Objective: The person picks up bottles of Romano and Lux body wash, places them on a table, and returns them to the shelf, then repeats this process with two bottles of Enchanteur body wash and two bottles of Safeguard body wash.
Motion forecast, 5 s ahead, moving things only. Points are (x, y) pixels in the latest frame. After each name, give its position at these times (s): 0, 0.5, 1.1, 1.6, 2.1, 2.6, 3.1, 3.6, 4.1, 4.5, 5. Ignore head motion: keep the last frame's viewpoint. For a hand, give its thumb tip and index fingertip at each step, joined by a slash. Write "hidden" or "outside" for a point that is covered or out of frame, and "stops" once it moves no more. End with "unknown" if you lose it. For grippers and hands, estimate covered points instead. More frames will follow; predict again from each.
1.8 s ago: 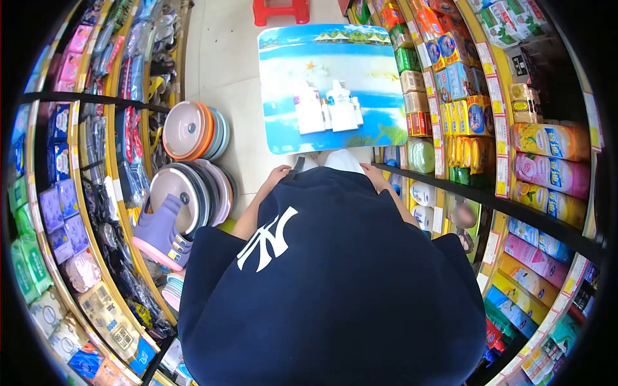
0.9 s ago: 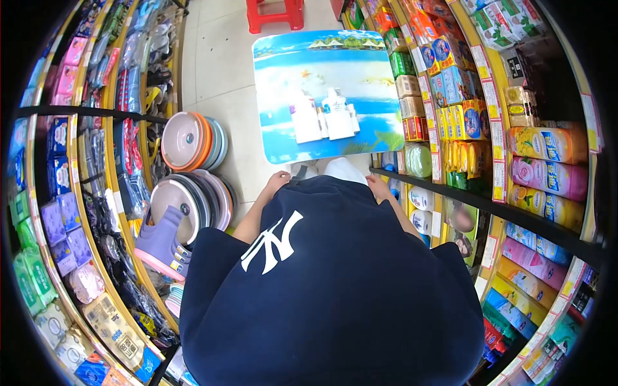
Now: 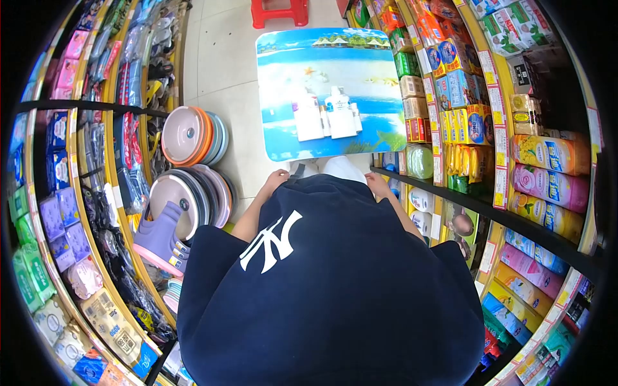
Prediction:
white Enchanteur bottle with purple rose label: (308, 117) (308, 117) (308, 117) (308, 117) (308, 117) (306, 116) (306, 117) (307, 113) (283, 93) (356, 147) (392, 304)
white Enchanteur bottle with blue rose label: (340, 114) (340, 114) (340, 114) (340, 114) (340, 114) (339, 114) (338, 112) (354, 103) (400, 105) (413, 208) (374, 346)
right hand: (367, 178)/(365, 176) (366, 176)/(364, 175) (369, 172)/(368, 171) (370, 158)/(370, 157) (354, 120)/(359, 115) (347, 117)/(353, 114) (344, 115)/(350, 111) (363, 108)/(368, 101) (426, 126)/(424, 105) (437, 235)/(431, 203) (366, 368)/(376, 352)

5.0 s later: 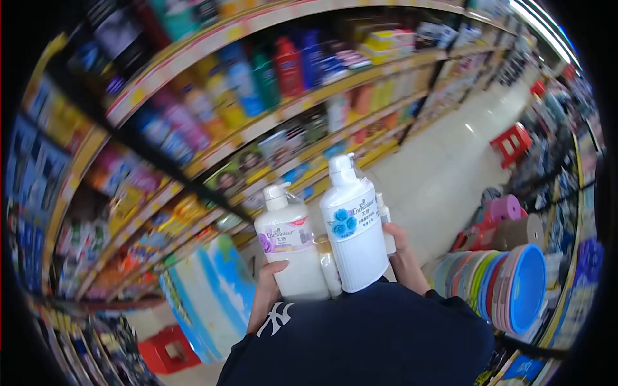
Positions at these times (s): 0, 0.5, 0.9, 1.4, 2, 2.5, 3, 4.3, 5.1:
white Enchanteur bottle with purple rose label: (292, 249) (442, 185) (482, 137) (500, 105) (507, 79) (497, 44) (489, 35) stops
white Enchanteur bottle with blue rose label: (353, 230) (474, 203) (504, 162) (511, 135) (515, 102) (508, 68) (496, 39) (487, 33) (489, 34)
left hand: (284, 266)/(285, 242) (441, 185)/(443, 184) (482, 132)/(481, 135) (502, 102)/(500, 103) (510, 79)/(506, 77) (500, 45)/(494, 41) (492, 34)/(486, 30) (487, 35)/(483, 27) (483, 34)/(483, 31)
right hand: (384, 224)/(363, 217) (493, 208)/(480, 199) (516, 169)/(508, 161) (519, 139)/(513, 136) (522, 106)/(516, 103) (513, 71)/(509, 70) (500, 42)/(497, 41) (490, 36)/(491, 33) (495, 40)/(494, 36)

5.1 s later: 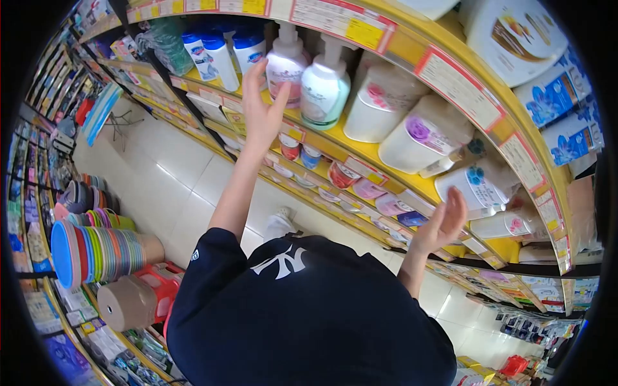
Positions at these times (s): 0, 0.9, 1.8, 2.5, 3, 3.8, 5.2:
pink Enchanteur pump bottle: (287, 69) (270, 78) (188, 190) (129, 220) (107, 217) (81, 160) (90, 118)
pale green Enchanteur pump bottle: (324, 91) (323, 93) (226, 177) (124, 197) (101, 192) (84, 142) (91, 108)
left hand: (287, 84)/(267, 62) (267, 89)/(272, 59) (159, 163)/(169, 155) (101, 207)/(108, 199) (85, 212)/(89, 208) (69, 157)/(73, 156) (84, 113)/(86, 118)
right hand: (439, 205)/(460, 194) (297, 92)/(327, 68) (211, 148)/(212, 130) (106, 178)/(111, 185) (89, 184)/(93, 192) (82, 132)/(83, 136) (88, 106)/(94, 106)

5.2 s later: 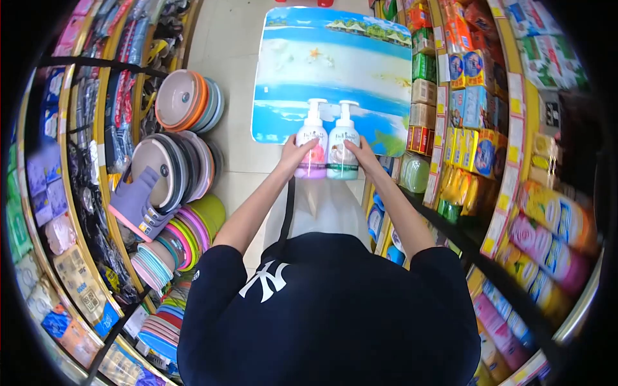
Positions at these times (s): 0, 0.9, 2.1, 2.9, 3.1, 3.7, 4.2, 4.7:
pink Enchanteur pump bottle: (311, 147) (321, 107) stops
pale green Enchanteur pump bottle: (343, 149) (343, 109) stops
left hand: (316, 141)/(304, 137) (325, 105)/(310, 101) (311, 114)/(302, 106) (312, 120)/(306, 107) stops
right hand: (345, 142)/(350, 136) (346, 107)/(353, 108) (356, 134)/(364, 132) (343, 127)/(354, 121) stops

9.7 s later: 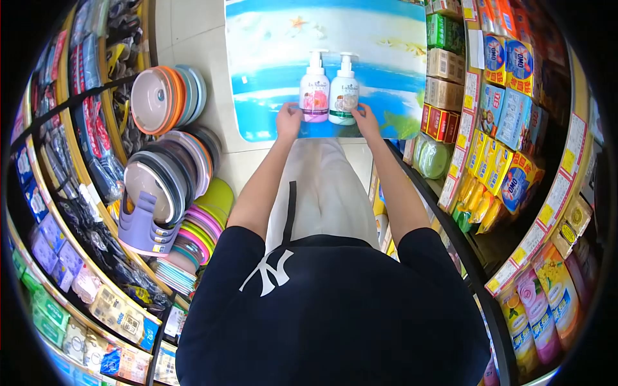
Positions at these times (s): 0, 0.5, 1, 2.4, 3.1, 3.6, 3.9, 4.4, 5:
pink Enchanteur pump bottle: (315, 95) (316, 94) (320, 98) (346, 365) (323, 364) (330, 373) (333, 371) (345, 376) (363, 379)
pale green Enchanteur pump bottle: (344, 97) (346, 97) (353, 103) (349, 361) (295, 366) (307, 371) (304, 365) (314, 371) (341, 375)
left hand: (301, 112)/(297, 106) (316, 95)/(297, 90) (331, 104)/(309, 94) (336, 371)/(355, 358) (321, 367)/(326, 361) (329, 374)/(332, 371) (332, 373)/(335, 370) (342, 378)/(348, 375) (361, 381)/(367, 379)
right hand: (351, 110)/(359, 105) (342, 101)/(357, 93) (348, 106)/(361, 95) (340, 363)/(354, 358) (296, 368)/(293, 365) (308, 373)/(304, 371) (305, 366)/(301, 364) (315, 373)/(313, 371) (339, 377)/(341, 375)

